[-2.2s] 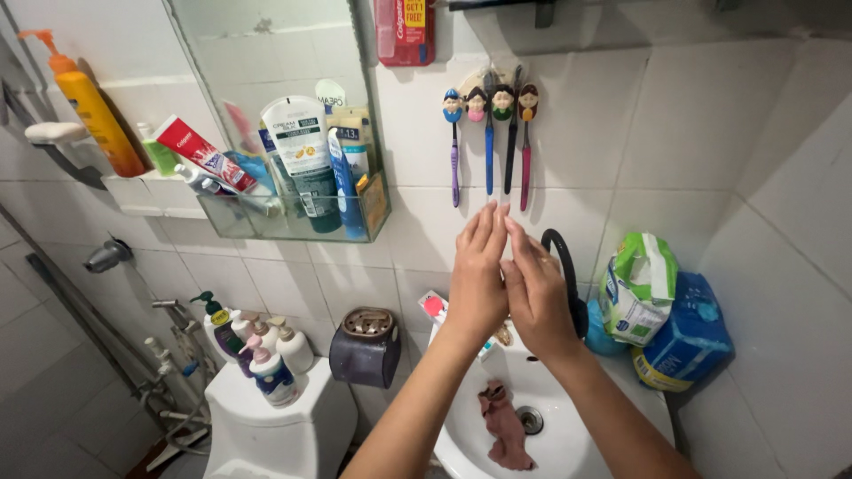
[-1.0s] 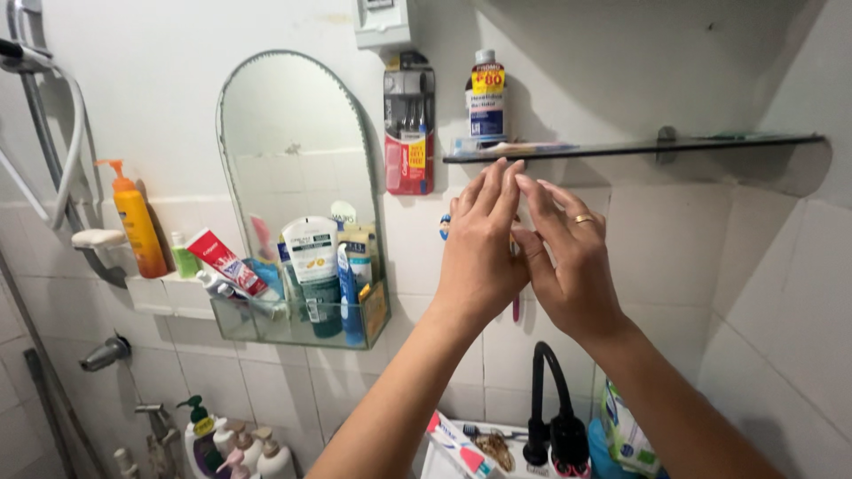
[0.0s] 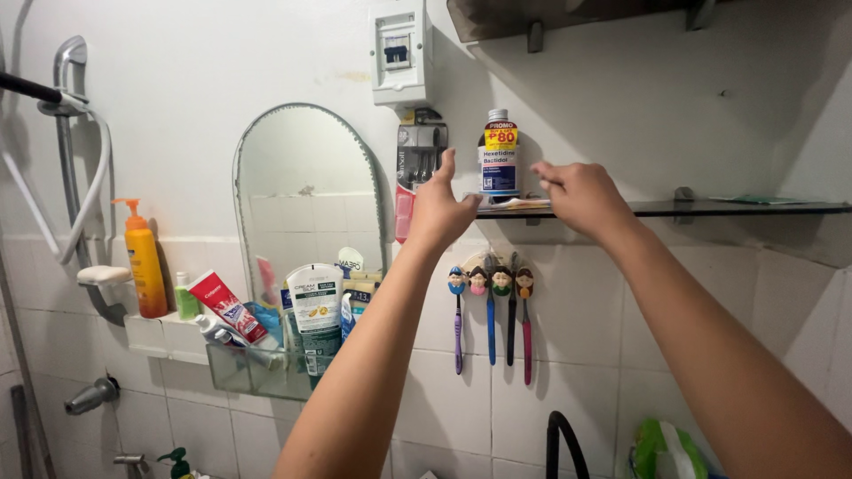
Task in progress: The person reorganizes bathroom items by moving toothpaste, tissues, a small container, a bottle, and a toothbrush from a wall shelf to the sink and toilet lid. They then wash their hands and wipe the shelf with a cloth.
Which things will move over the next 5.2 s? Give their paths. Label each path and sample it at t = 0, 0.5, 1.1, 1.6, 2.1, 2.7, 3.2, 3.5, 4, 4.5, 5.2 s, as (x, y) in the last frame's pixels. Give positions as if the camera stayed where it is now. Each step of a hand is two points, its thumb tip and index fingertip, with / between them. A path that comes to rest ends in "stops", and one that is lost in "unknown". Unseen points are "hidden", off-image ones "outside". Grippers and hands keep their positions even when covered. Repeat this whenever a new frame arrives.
toothbrush with blue and yellow pack: (522, 204) (509, 197) (559, 194) (608, 173) (648, 210) (652, 254) (620, 312) (603, 343) (582, 424) outside outside
brown mouthwash bottle: (499, 157) (499, 157) (499, 157) (499, 157) (504, 153) (503, 145) (472, 151) (458, 199) (444, 302) (434, 393) outside
left hand: (477, 197)/(447, 146) (470, 197)/(459, 153) (458, 154)/(463, 164) (516, 169)/(459, 141) (530, 179)/(469, 132) (528, 156)/(465, 119) (501, 172)/(454, 125) (486, 227)/(434, 161) (470, 337)/(406, 261) (466, 429)/(398, 349) outside/(413, 459)
right hand: (549, 187)/(536, 173) (509, 214)/(513, 192) (580, 202)/(567, 184) (628, 185)/(606, 168) (651, 229)/(631, 207) (653, 274)/(635, 246) (619, 329)/(611, 300) (617, 360)/(603, 330) (605, 433)/(586, 403) outside/(571, 459) outside

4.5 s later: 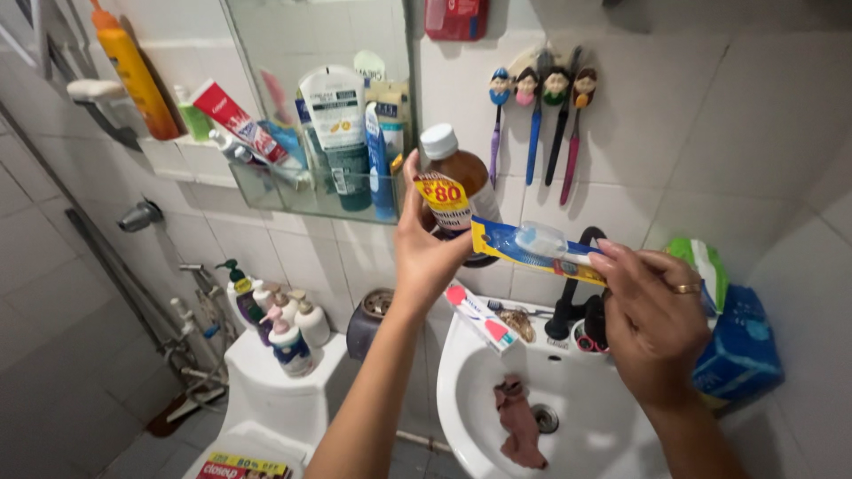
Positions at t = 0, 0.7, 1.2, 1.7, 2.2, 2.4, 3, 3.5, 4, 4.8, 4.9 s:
toothbrush with blue and yellow pack: (583, 263) (539, 312) (532, 334) (530, 335) (471, 326) (412, 328) (285, 398) (273, 451) (271, 466) (267, 462) (265, 462)
brown mouthwash bottle: (455, 194) (467, 301) (464, 328) (460, 347) (393, 360) (335, 382) outside outside outside stops
left hand: (488, 227)/(416, 149) (490, 324)/(434, 260) (488, 352)/(440, 290) (480, 370)/(434, 309) (420, 378)/(359, 325) (369, 395)/(297, 350) outside/(115, 468) outside outside outside outside
right hand: (612, 278)/(598, 251) (563, 334)/(549, 307) (551, 360)/(538, 335) (544, 366)/(533, 340) (466, 358)/(451, 333) (399, 364)/(381, 344) (238, 444)/(215, 422) (237, 461)/(211, 454) outside/(210, 471) stops

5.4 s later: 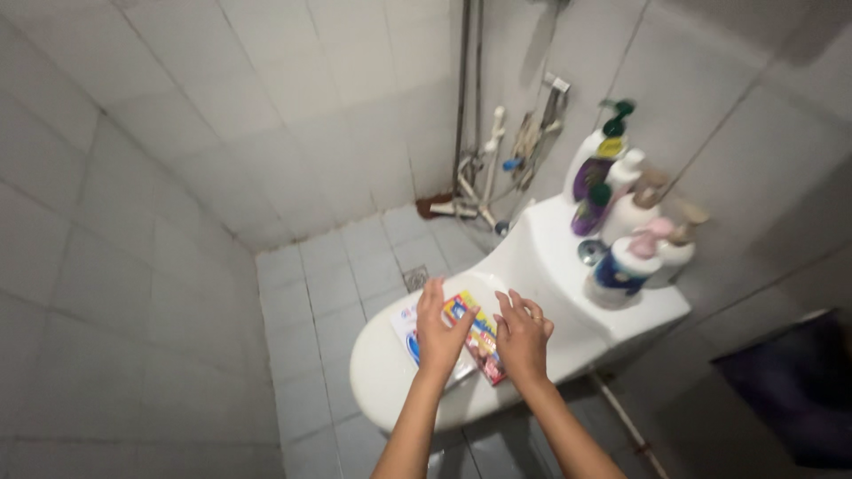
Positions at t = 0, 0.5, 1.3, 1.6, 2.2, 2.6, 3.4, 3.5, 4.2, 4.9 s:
left hand: (476, 309)/(440, 278) (665, 252)/(642, 184) unknown
right hand: (499, 320)/(498, 295) (660, 282)/(671, 252) unknown

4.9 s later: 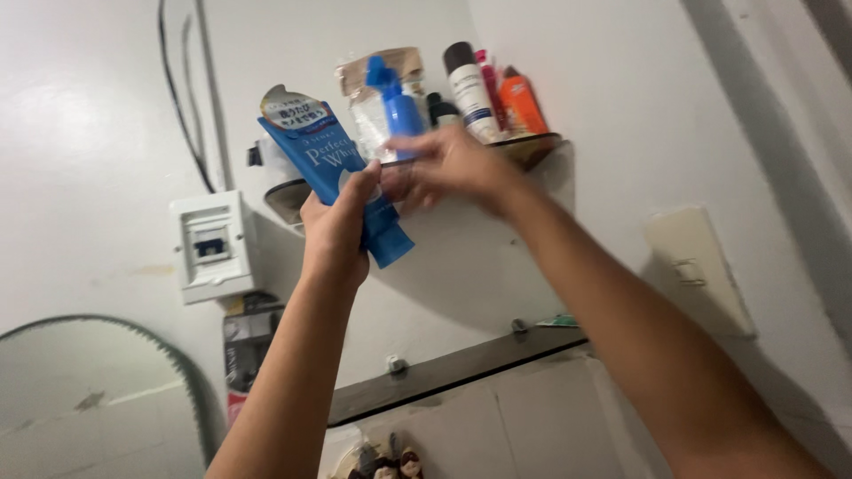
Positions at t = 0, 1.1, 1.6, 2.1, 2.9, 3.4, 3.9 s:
blue Perfect Whip tube: (335, 173) (255, 298) (261, 460) outside outside outside outside
blue pump bottle: (399, 112) (439, 159) (463, 384) outside outside outside outside
left hand: (371, 168)/(370, 164) (308, 282)/(310, 274) (293, 411)/(297, 371) outside outside outside outside
right hand: (394, 182)/(390, 146) (447, 154)/(477, 113) (470, 403)/(485, 313) outside outside outside outside

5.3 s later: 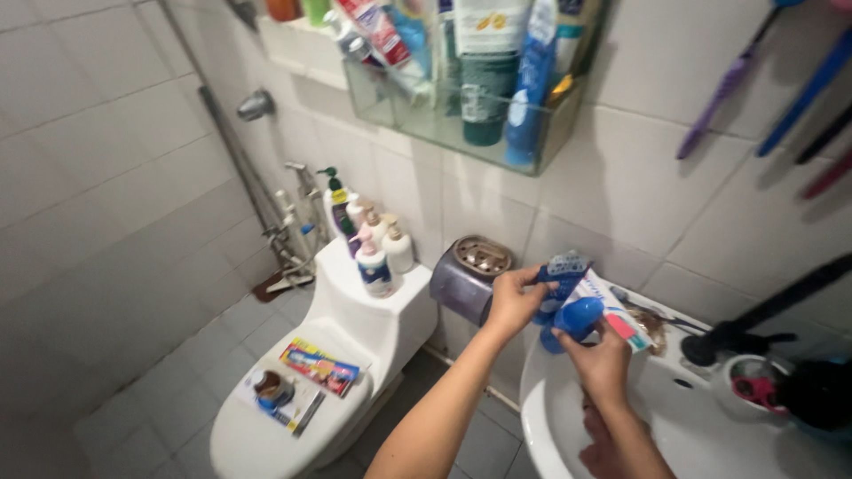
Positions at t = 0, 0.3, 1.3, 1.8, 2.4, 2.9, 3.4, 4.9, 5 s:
blue Perfect Whip tube: (559, 282) (490, 268) (259, 332) (313, 324) (315, 329) (310, 330) stops
blue pump bottle: (574, 322) (521, 300) (331, 338) (335, 349) (336, 357) (329, 356) stops
left hand: (549, 287)/(550, 269) (482, 271)/(482, 257) (253, 331)/(253, 328) (305, 323)/(304, 314) (307, 334)/(311, 329) (306, 321)/(299, 304) (318, 289)/(309, 272) (627, 418)/(635, 402) (628, 421)/(626, 412)
right hand: (557, 331)/(576, 316) (501, 311)/(522, 287) (316, 345)/(322, 323) (319, 353)/(323, 338) (325, 363)/(329, 335) (341, 348)/(336, 326) (333, 303)/(330, 291) (746, 413)/(740, 393) (797, 418)/(783, 400)

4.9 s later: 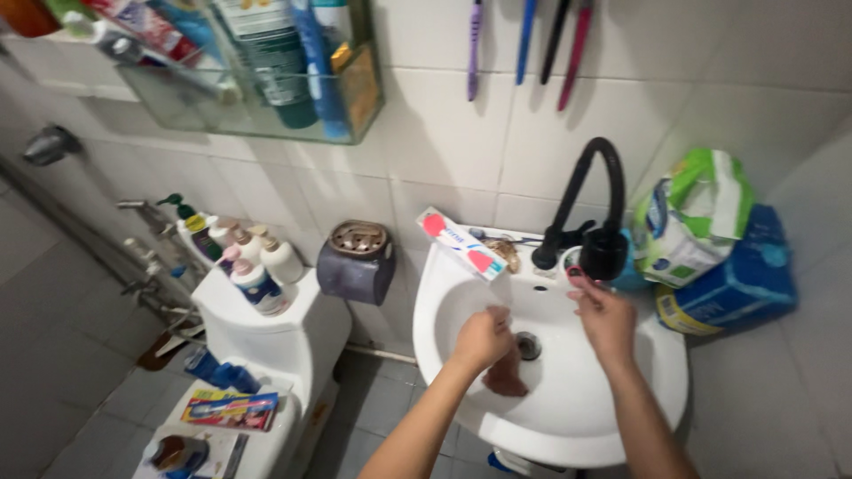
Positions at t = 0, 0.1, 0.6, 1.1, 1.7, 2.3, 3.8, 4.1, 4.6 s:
pinkish-brown cloth: (506, 373) (506, 373) (508, 360) (505, 359) (504, 373) (510, 378) (532, 355) (531, 330) (525, 327)
black gooseneck faucet: (599, 202) (599, 202) (591, 204) (568, 205) (584, 212) (577, 210) stops
left hand: (504, 328)/(508, 314) (510, 332)/(508, 325) (507, 343)/(499, 308) (510, 342)/(502, 321) (514, 373)/(511, 351) (523, 377)/(516, 373) (543, 319)/(543, 302) (507, 319)/(500, 307) (509, 320)/(542, 321)
right hand: (581, 292)/(575, 278) (608, 282)/(599, 272) (586, 271)/(600, 237) (547, 270)/(568, 232) (571, 276)/(580, 235) (581, 238)/(582, 234) (556, 313)/(528, 322) (531, 313)/(528, 306) (521, 325)/(527, 322)

